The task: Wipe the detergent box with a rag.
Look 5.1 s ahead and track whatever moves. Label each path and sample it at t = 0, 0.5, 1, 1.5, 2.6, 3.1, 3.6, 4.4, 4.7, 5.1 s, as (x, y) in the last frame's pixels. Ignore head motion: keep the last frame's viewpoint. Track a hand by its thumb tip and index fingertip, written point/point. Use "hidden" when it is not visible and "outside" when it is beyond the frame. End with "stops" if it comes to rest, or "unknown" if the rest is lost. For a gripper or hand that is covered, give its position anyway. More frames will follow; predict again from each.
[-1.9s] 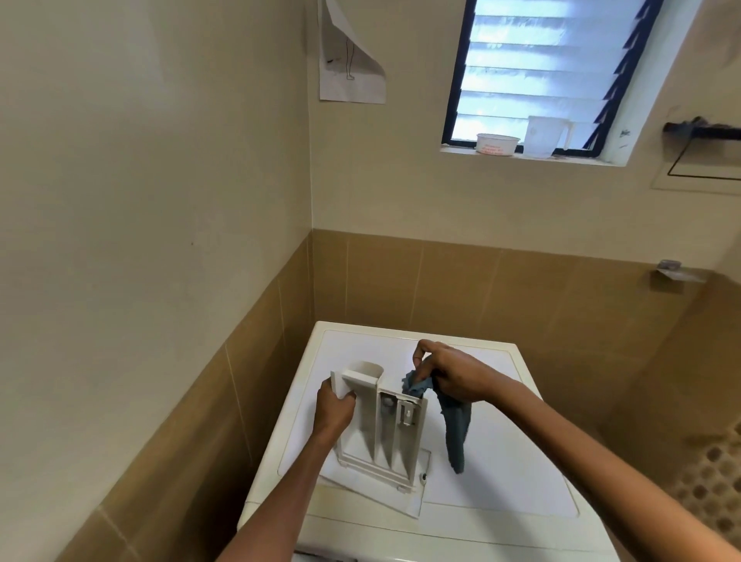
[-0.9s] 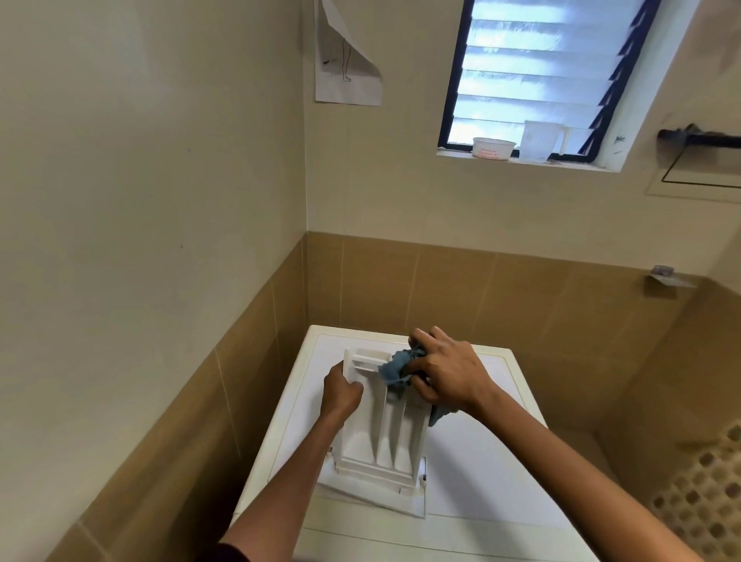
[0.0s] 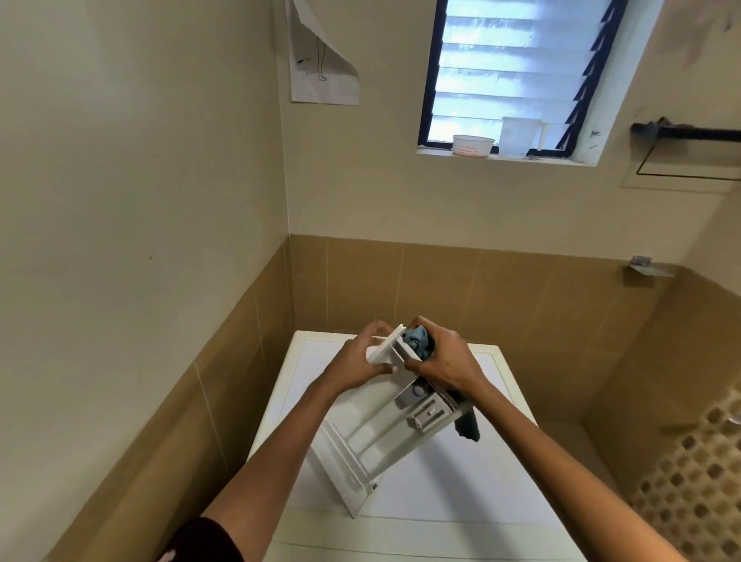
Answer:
white plastic detergent drawer: (382, 415) (388, 411) (360, 443) (349, 455) (358, 441) (368, 436) stops
blue rag: (420, 344) (463, 363) (448, 415) (397, 450) (437, 447) (470, 398) (512, 410) (571, 438) (624, 450) (720, 482)
left hand: (398, 368)/(390, 328) (325, 392)/(321, 403) (316, 394)/(303, 430) (320, 387)/(309, 425) (306, 386)/(295, 424) (386, 362)/(370, 356) (501, 359)/(511, 354) (634, 385)/(631, 367) (698, 387)/(687, 374) (609, 404)/(640, 457)
right hand: (401, 361)/(408, 335) (444, 370)/(448, 356) (440, 378)/(432, 376) (340, 423)/(336, 421) (444, 411)/(428, 412) (477, 386)/(464, 360) (526, 389)/(507, 350) (598, 407)/(598, 392) (637, 426)/(631, 404) (722, 399)/(716, 401)

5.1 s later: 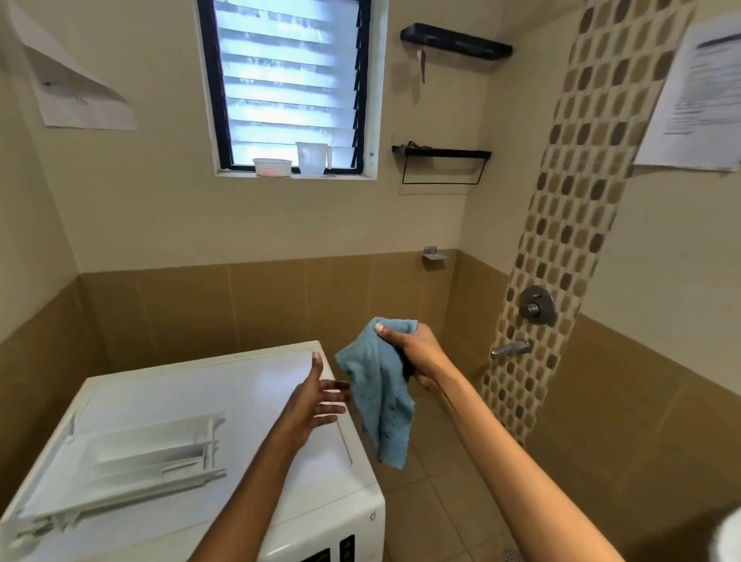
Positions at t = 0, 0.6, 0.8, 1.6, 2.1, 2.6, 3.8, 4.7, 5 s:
blue rag: (380, 385) (371, 359) (378, 353) (396, 351) (394, 338) (396, 333) (493, 391) outside outside
left hand: (319, 354)/(348, 388) (363, 307)/(373, 311) (359, 303)/(368, 307) (371, 311)/(364, 313) (368, 296)/(368, 299) (381, 321)/(365, 277) (482, 361)/(481, 349) outside outside
right hand: (374, 327)/(375, 330) (391, 339)/(383, 342) (393, 333)/(393, 340) (433, 326)/(438, 322) (440, 308)/(442, 292) (434, 326)/(447, 324) (535, 387)/(547, 408) outside outside

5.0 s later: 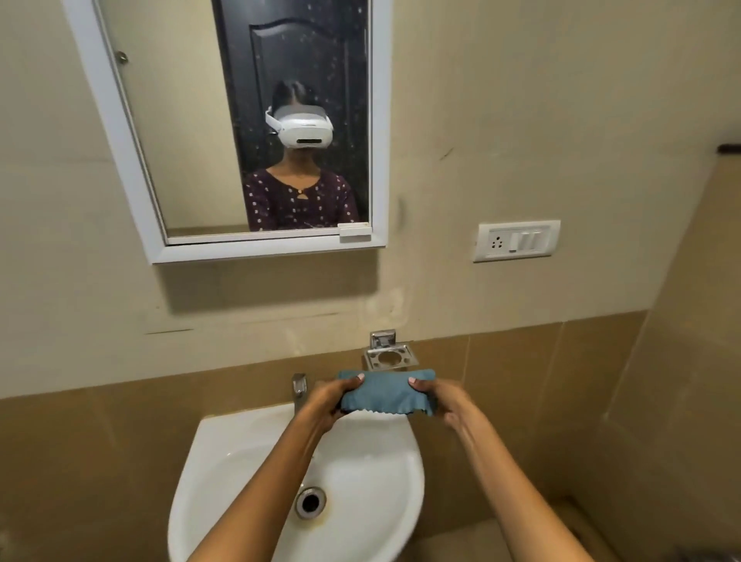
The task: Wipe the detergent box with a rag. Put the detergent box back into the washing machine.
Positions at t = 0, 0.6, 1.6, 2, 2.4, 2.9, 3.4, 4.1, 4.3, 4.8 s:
blue rag: (387, 392) (393, 355) (404, 350) (404, 350) hidden hidden hidden hidden hidden hidden
left hand: (365, 383)/(364, 386) (373, 352)/(364, 356) (304, 333)/(304, 337) outside unknown
right hand: (406, 388)/(408, 389) (411, 339)/(422, 338) (347, 330)/(345, 317) (112, 427)/(108, 405) unknown

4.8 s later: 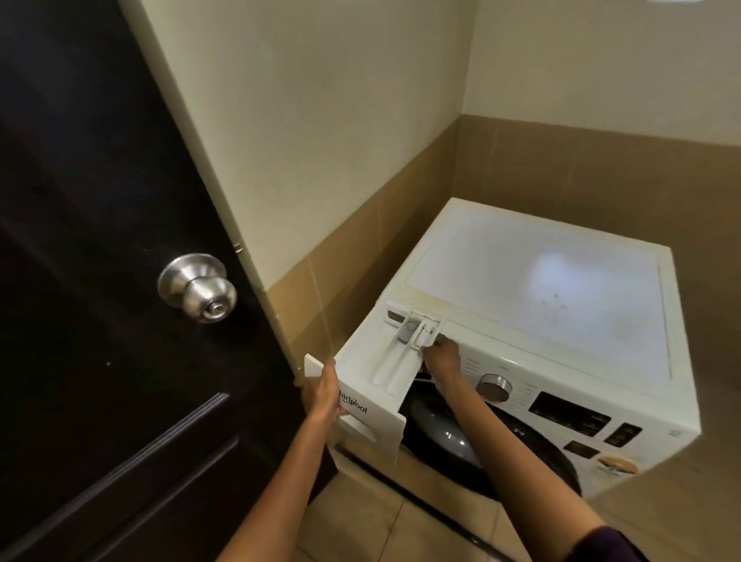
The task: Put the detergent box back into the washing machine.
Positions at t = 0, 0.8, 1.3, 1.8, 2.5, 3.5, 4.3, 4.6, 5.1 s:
white plastic detergent drawer: (382, 365) (378, 391) (382, 388) (391, 380) (392, 369) (411, 341) (405, 354) (412, 342) (410, 347)
left hand: (334, 362)/(325, 377) (334, 392)/(312, 403) (341, 386)/(324, 396) (348, 383)/(346, 394) (362, 372)/(372, 389) (395, 313)/(411, 328) (387, 334)/(399, 347) (398, 317)/(410, 331) (395, 323)/(405, 337)
right hand: (426, 346)/(418, 341) (417, 383)/(412, 372) (418, 378)/(415, 365) (429, 369)/(433, 360) (391, 398)/(430, 346) (429, 298)/(437, 279) (429, 304)/(434, 288) (439, 301)/(442, 286) (440, 302)/(442, 286)

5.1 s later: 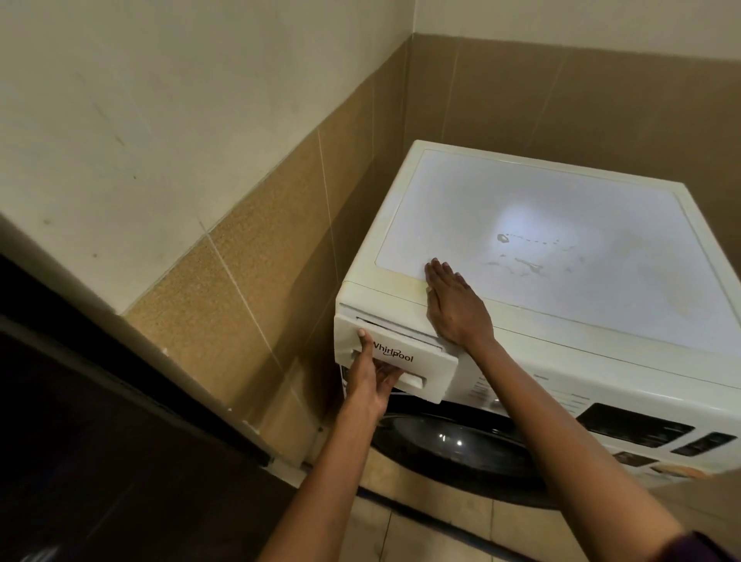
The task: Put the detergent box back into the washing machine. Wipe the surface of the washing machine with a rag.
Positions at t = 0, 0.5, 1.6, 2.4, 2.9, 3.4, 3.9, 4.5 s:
white plastic detergent drawer: (395, 357) (382, 382) (395, 355) hidden hidden hidden hidden hidden
left hand: (370, 327)/(384, 342) (348, 374)/(365, 387) (379, 322)/(367, 334) outside unknown

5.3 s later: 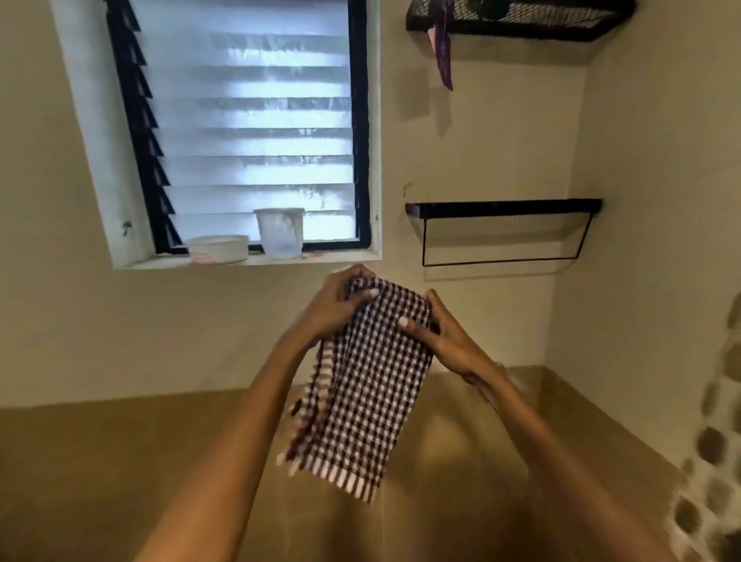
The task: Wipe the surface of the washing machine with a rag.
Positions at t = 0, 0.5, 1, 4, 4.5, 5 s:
red and white checkered cloth: (365, 382) outside hidden hidden hidden hidden
left hand: (376, 290)/(379, 290) outside unknown
right hand: (397, 325)/(404, 314) outside unknown

